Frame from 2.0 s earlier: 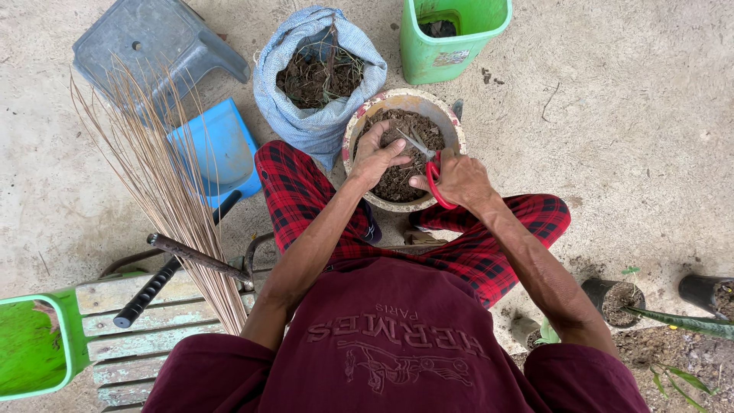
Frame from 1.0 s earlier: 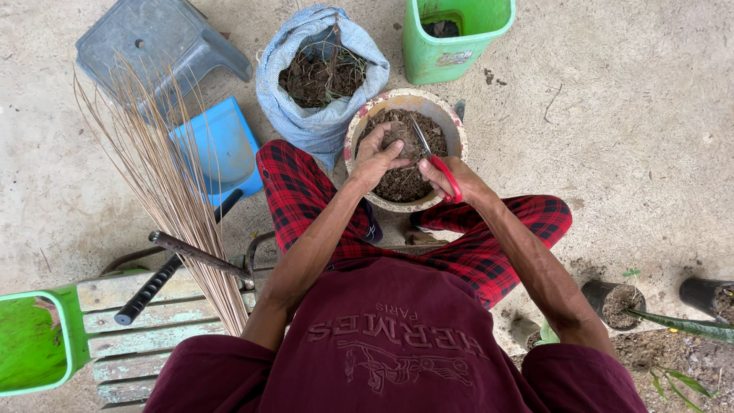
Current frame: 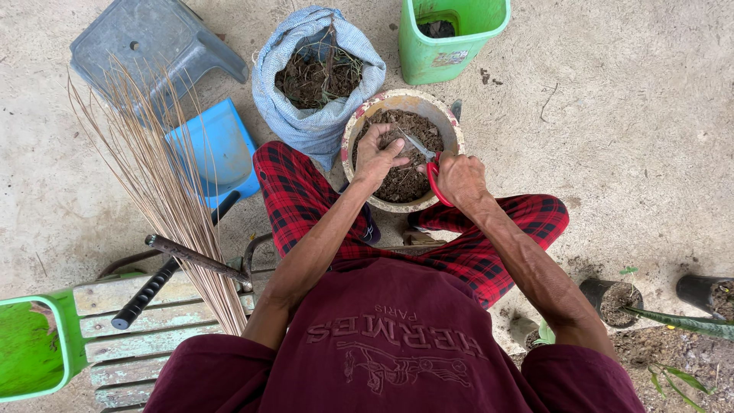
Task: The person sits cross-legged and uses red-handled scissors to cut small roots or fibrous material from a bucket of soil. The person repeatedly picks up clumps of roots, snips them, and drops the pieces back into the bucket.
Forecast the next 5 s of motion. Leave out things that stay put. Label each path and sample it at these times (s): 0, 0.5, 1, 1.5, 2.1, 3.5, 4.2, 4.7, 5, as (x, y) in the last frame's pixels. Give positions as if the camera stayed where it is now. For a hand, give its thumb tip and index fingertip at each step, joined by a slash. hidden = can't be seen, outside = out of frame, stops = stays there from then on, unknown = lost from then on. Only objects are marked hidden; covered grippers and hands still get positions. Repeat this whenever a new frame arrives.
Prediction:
brown fibrous root clump: (392, 139) (393, 138) (392, 132) (391, 134) (387, 128) stops
left hand: (402, 142)/(396, 127) (394, 143)/(391, 127) (402, 134)/(395, 117) (396, 140)/(391, 122) (396, 134)/(386, 115) (388, 131)/(372, 121) (392, 136)/(379, 118) (392, 136)/(383, 117) (395, 134)/(388, 115)
right hand: (422, 169)/(451, 174) (427, 164)/(428, 188) (415, 176)/(456, 158) (417, 170)/(438, 187) (412, 178)/(451, 160) (410, 178)/(447, 159) (416, 165)/(435, 172) (405, 177)/(431, 176) (412, 172)/(446, 164)

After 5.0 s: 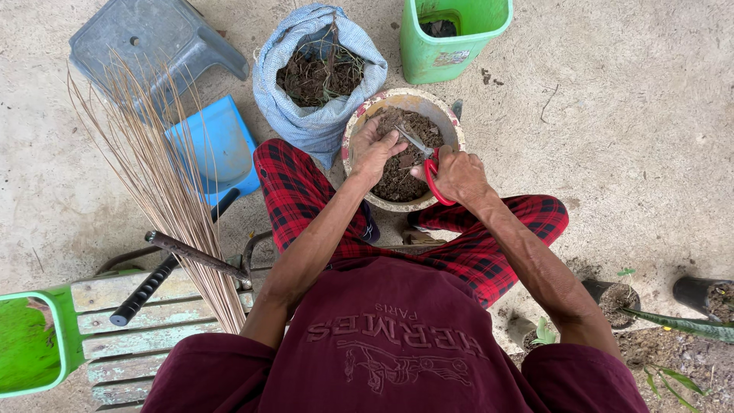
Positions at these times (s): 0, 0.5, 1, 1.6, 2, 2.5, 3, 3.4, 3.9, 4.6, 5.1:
brown fibrous root clump: (388, 126) (389, 130) (389, 138) (393, 138) (395, 140) (388, 134) stops
left hand: (396, 133)/(389, 114) (398, 137)/(394, 122) (390, 142)/(388, 129) (398, 144)/(395, 130) (398, 145)/(394, 128) (395, 137)/(392, 122) (395, 138)/(393, 124) (394, 136)/(385, 124) (396, 141)/(395, 129) stops
right hand: (412, 171)/(447, 164) (411, 171)/(447, 162) (429, 145)/(422, 181) (408, 179)/(450, 157) (413, 162)/(428, 184) (409, 173)/(449, 145) (411, 168)/(444, 163) (410, 157)/(444, 153) (412, 164)/(441, 161) (411, 163)/(434, 180) (408, 170)/(425, 184)

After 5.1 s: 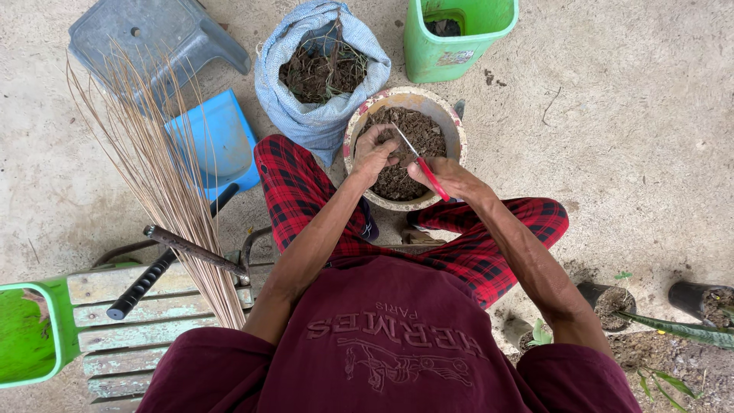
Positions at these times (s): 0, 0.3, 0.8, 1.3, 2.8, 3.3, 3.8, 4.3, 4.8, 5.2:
red-handled scissors: (421, 162) (425, 155) (424, 155) (429, 164) (434, 151) (428, 160) (433, 154) (428, 152) (426, 158) (426, 151)
right hand: (409, 169)/(425, 184) (415, 168)/(446, 169) (409, 179)/(444, 160) (418, 169)/(437, 187) (419, 171)/(454, 161) (419, 166)/(435, 186) (414, 174)/(443, 169) (412, 165)/(446, 162) (414, 173)/(432, 175) (405, 172)/(444, 160)

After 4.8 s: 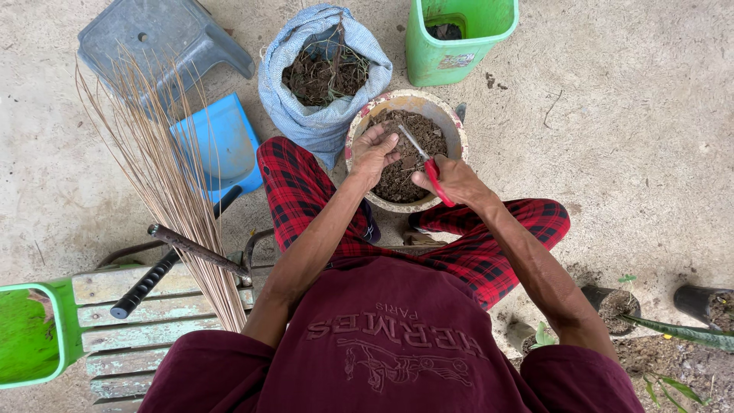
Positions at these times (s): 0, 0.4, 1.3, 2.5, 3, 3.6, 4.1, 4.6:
left hand: (397, 136)/(394, 123) (401, 134)/(396, 124) (406, 130)/(401, 118) (400, 121)/(393, 106) (399, 121)/(390, 108) (400, 123)/(391, 104) (398, 120)/(383, 104) (397, 126)/(386, 112)
right hand: (415, 175)/(434, 177) (407, 174)/(445, 162) (416, 173)/(452, 166) (413, 169)/(449, 160) (415, 160)/(436, 171) (414, 174)/(441, 171) (417, 159)/(446, 159) (424, 160)/(431, 185)

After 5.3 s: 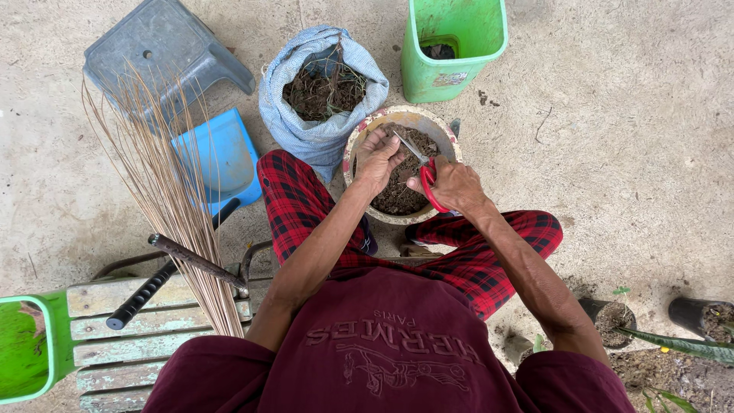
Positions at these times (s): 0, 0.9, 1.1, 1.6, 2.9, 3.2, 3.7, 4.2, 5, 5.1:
red-handled scissors: (427, 164) (426, 168) (427, 171) (428, 162) (426, 171) (424, 179) (423, 178) (422, 180) (420, 169) (419, 168)
right hand: (407, 183)/(439, 173) (425, 164)/(425, 192) (411, 185)/(436, 185) (409, 182)/(445, 173) (412, 183)/(441, 185) (412, 187)/(436, 201) (412, 186)/(432, 203) (406, 195)/(434, 195) (402, 188)/(431, 185) (398, 185)/(430, 183)

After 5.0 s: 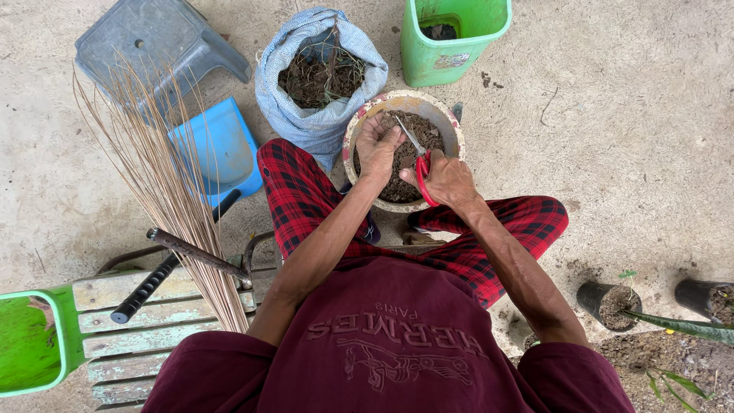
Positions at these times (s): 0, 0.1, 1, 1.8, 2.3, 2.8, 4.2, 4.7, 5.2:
brown fibrous root clump: (385, 126) (387, 126) (387, 129) (386, 131) (384, 130) (384, 131) (391, 137) stops
right hand: (404, 175)/(434, 172) (400, 172)/(432, 170) (406, 178)/(431, 177) (414, 168)/(432, 185) (403, 176)/(435, 161) (413, 162)/(441, 157) (407, 167)/(432, 176) (402, 177)/(433, 172) (413, 163)/(437, 163)

